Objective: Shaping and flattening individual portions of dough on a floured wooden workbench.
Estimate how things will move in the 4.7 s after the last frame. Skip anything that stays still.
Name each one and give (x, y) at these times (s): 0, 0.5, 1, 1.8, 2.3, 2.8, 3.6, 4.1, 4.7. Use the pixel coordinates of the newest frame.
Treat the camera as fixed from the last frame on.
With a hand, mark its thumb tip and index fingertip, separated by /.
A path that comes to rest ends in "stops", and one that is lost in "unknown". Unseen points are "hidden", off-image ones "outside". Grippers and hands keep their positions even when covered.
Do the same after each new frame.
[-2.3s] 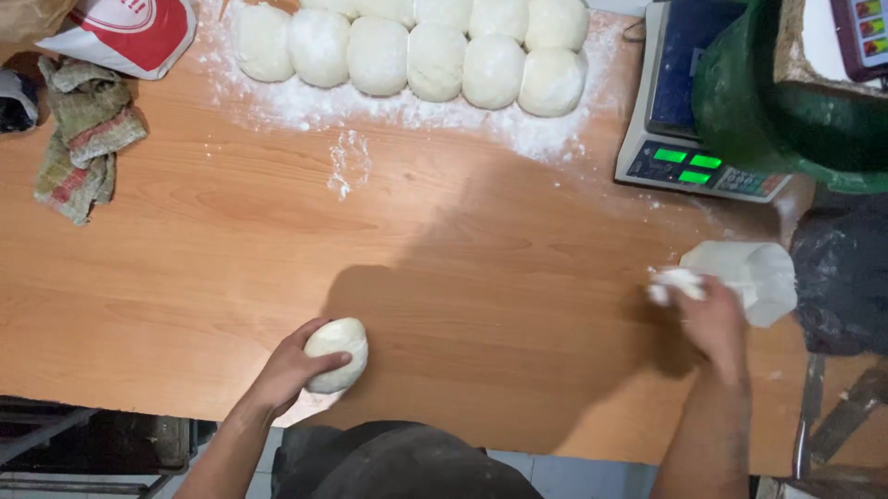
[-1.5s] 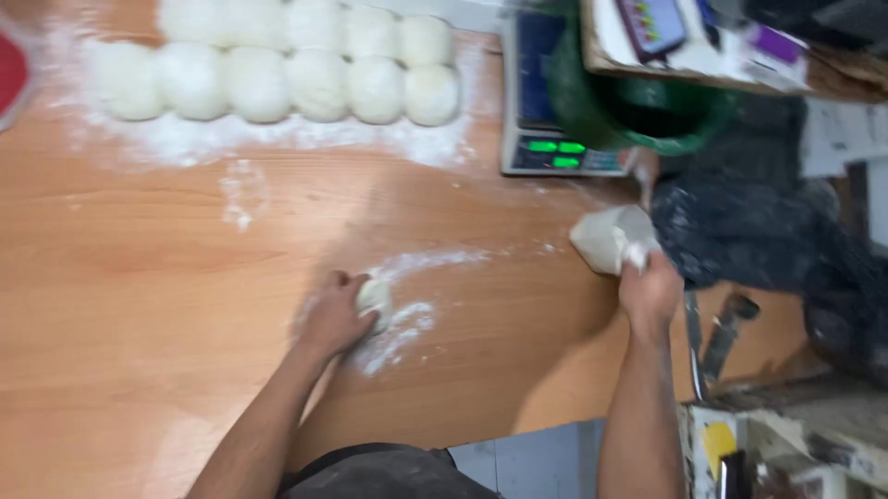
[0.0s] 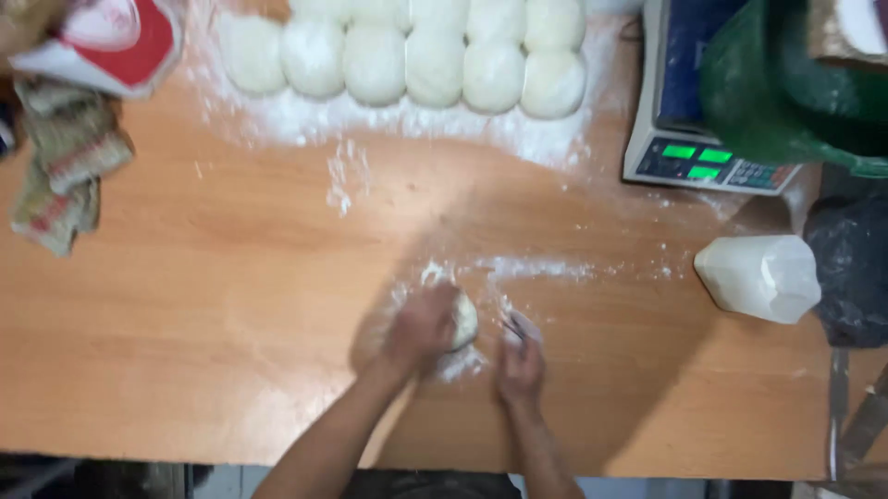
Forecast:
white dough portion: (454, 320) (457, 319) (455, 310) (492, 344) (747, 362) hidden hidden hidden hidden
white dough portion: (322, 7) (322, 7) (322, 7) (322, 7) (322, 7) (322, 7) (321, 4) outside outside
left hand: (456, 315)/(462, 288) (487, 304)/(491, 264) (487, 318)/(475, 273) (473, 311)/(476, 277) (426, 315)/(413, 281) (364, 229)/(340, 197) outside outside outside
right hand: (506, 329)/(511, 310) (531, 333)/(531, 318) (527, 339)/(526, 323) (516, 352)/(511, 331) (761, 371)/(792, 379) (555, 167)/(556, 157) (417, 178)/(430, 185) (416, 172)/(426, 178) (418, 174)/(432, 183)

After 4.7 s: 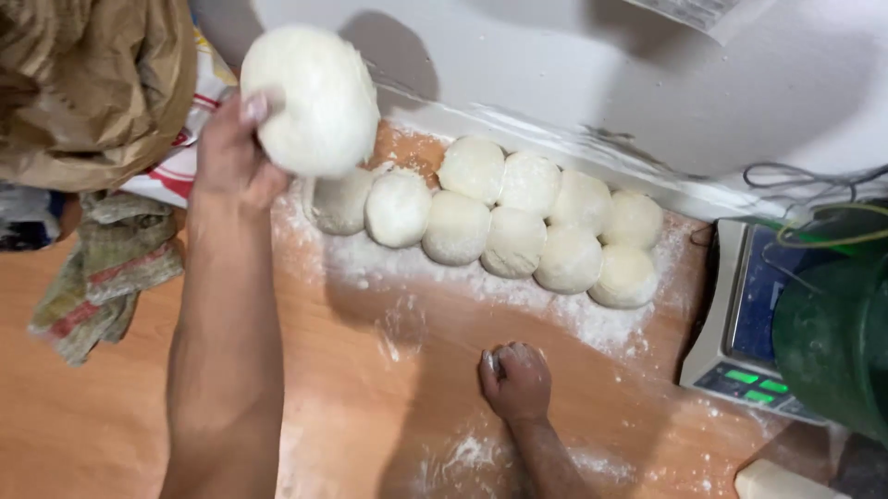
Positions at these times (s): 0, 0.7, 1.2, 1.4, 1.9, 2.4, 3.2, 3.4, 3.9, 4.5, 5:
white dough portion: (311, 101) outside outside outside outside outside outside outside outside outside outside
left hand: (273, 113)/(298, 81) (497, 490)/(484, 435) (471, 494)/(476, 464) (475, 487)/(479, 453) outside/(491, 483) outside/(545, 495) outside/(530, 487) outside/(526, 486) outside outside outside
right hand: (485, 352)/(498, 365) (556, 476)/(556, 466) (526, 481)/(528, 455) outside/(507, 482) (520, 493)/(522, 461) outside/(548, 497) outside/(550, 496) outside outside outside outside

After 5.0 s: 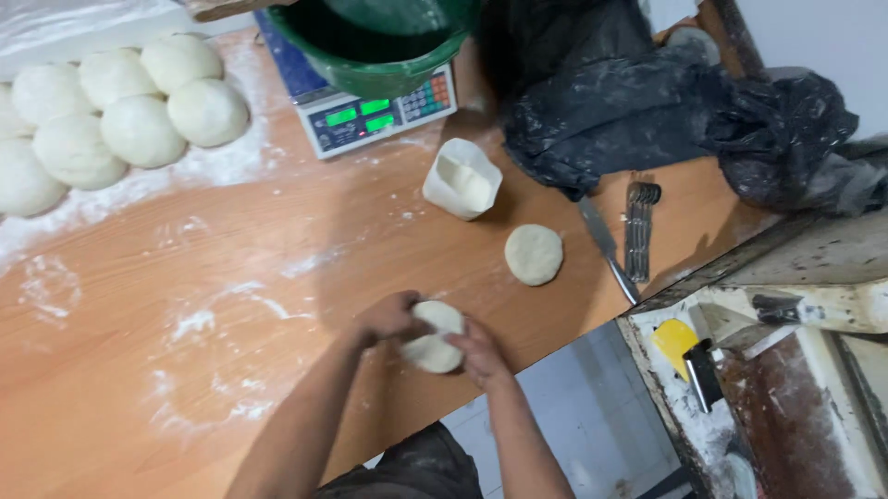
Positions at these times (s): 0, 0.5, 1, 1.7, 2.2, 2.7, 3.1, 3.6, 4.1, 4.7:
white dough portion: (533, 254) (533, 254) (535, 243) (493, 175) stops
white dough portion: (433, 337) (550, 303) (543, 289) (543, 289) (542, 299) (527, 223) stops
white dough portion: (208, 112) (208, 112) (208, 112) (208, 112) (208, 112) (208, 112) (208, 112) (208, 112) (210, 118) (279, 188)
translucent plastic flour container: (462, 179) (462, 179) (464, 170) (365, 206) (365, 191) (389, 169) (377, 171) stops
left hand: (430, 329)/(434, 309) (407, 320)/(409, 308) (459, 218)/(475, 193) (359, 242)/(360, 229) (375, 228)/(369, 223) (408, 197)/(409, 185) (346, 231)/(335, 202) (146, 372)/(108, 355) (137, 378)/(103, 358) (132, 381)/(101, 363)
right hand: (445, 334)/(443, 312) (558, 293)/(556, 288) (547, 242)/(554, 241) (508, 174)/(516, 164) (545, 314)/(561, 306) (530, 218)/(543, 207) (413, 187)/(419, 164) (223, 89)/(248, 93) (189, 99)/(210, 102) (272, 186)/(278, 158)

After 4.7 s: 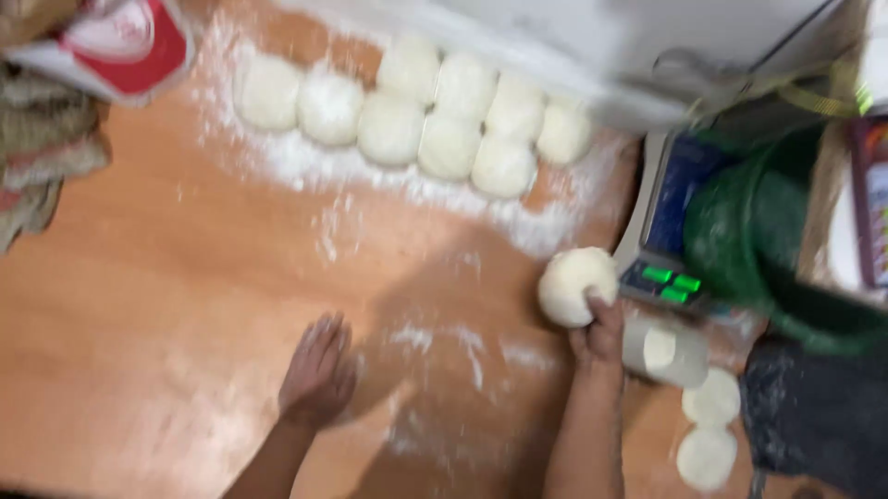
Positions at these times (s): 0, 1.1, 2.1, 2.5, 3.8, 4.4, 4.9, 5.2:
white dough portion: (577, 287) (440, 392) (442, 413) (444, 419) (687, 492) outside stops
left hand: (354, 356)/(344, 321) (434, 373)/(436, 346) (495, 404)/(483, 356) (479, 401)/(463, 350) (408, 363)/(405, 355) (396, 330)/(384, 292) stops
right hand: (585, 291)/(591, 258) (463, 375)/(463, 352) (502, 407)/(493, 398) (504, 404)/(495, 396) outside/(694, 493) (560, 283)/(555, 287) (569, 101)/(570, 96) (577, 119)/(570, 113)

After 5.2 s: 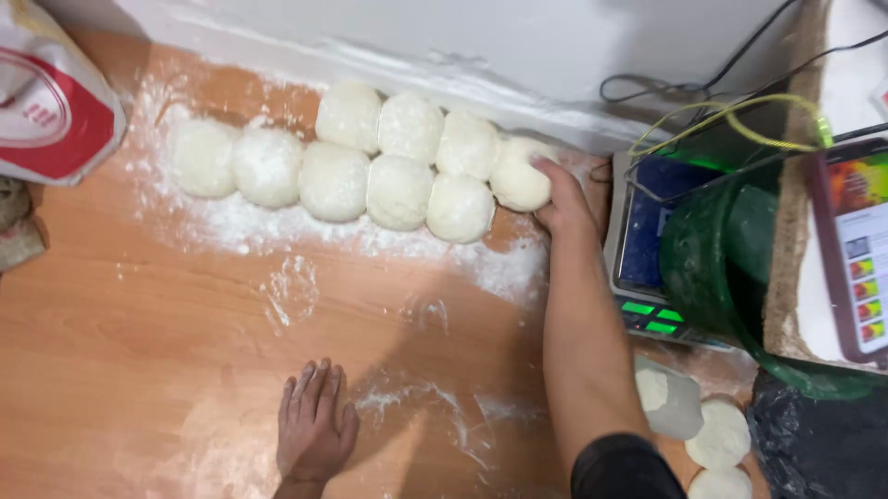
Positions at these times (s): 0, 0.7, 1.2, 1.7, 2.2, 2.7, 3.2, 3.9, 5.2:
white dough portion: (522, 173) (404, 460) (403, 467) (416, 486) outside outside outside outside (648, 401)
left hand: (350, 404)/(334, 366) (355, 455)/(347, 415) (387, 467)/(391, 438) (418, 475)/(419, 445) (452, 452)/(441, 407) (452, 479)/(428, 429) outside/(411, 444) (565, 488)/(570, 455) (390, 437)/(384, 399)
right hand: (532, 162)/(527, 154) (448, 417)/(451, 398) (423, 438)/(422, 410) (452, 479)/(449, 451) (478, 487)/(468, 469) (485, 494)/(474, 482) (481, 490)/(473, 477) outside/(535, 490) (672, 419)/(687, 396)

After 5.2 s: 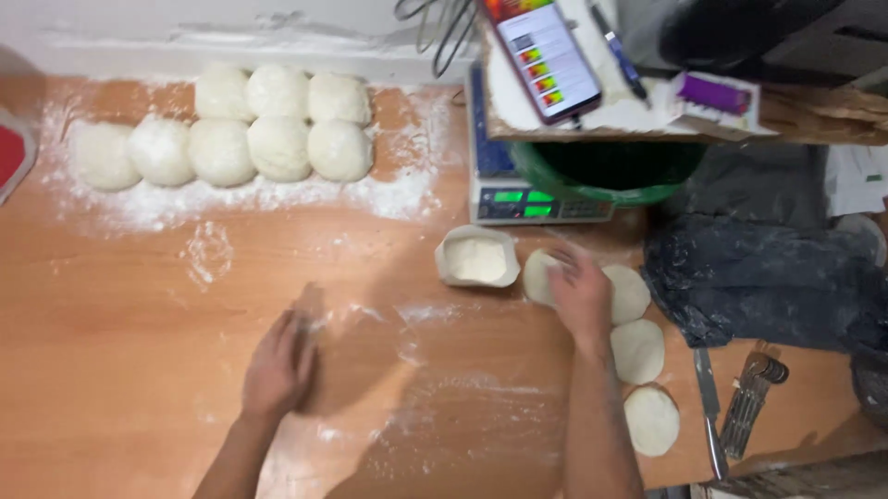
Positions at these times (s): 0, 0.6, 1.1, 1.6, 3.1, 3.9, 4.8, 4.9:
white dough portion: (339, 150) (339, 150) (339, 150) (339, 150) (319, 355) (335, 359) (329, 371) (328, 376)
left hand: (312, 341)/(300, 311) (241, 411)/(215, 374) (314, 376)/(303, 332) (281, 392)/(289, 373) (295, 377)/(281, 346) (319, 360)/(321, 332) (359, 341)/(335, 303) (370, 362)/(349, 320)
right hand: (543, 263)/(554, 243) (451, 276)/(457, 256) (405, 349)/(409, 337) (374, 179)/(390, 170) (349, 335)/(360, 319) (354, 335)/(357, 312) (420, 353)/(414, 340) (421, 352)/(414, 339)

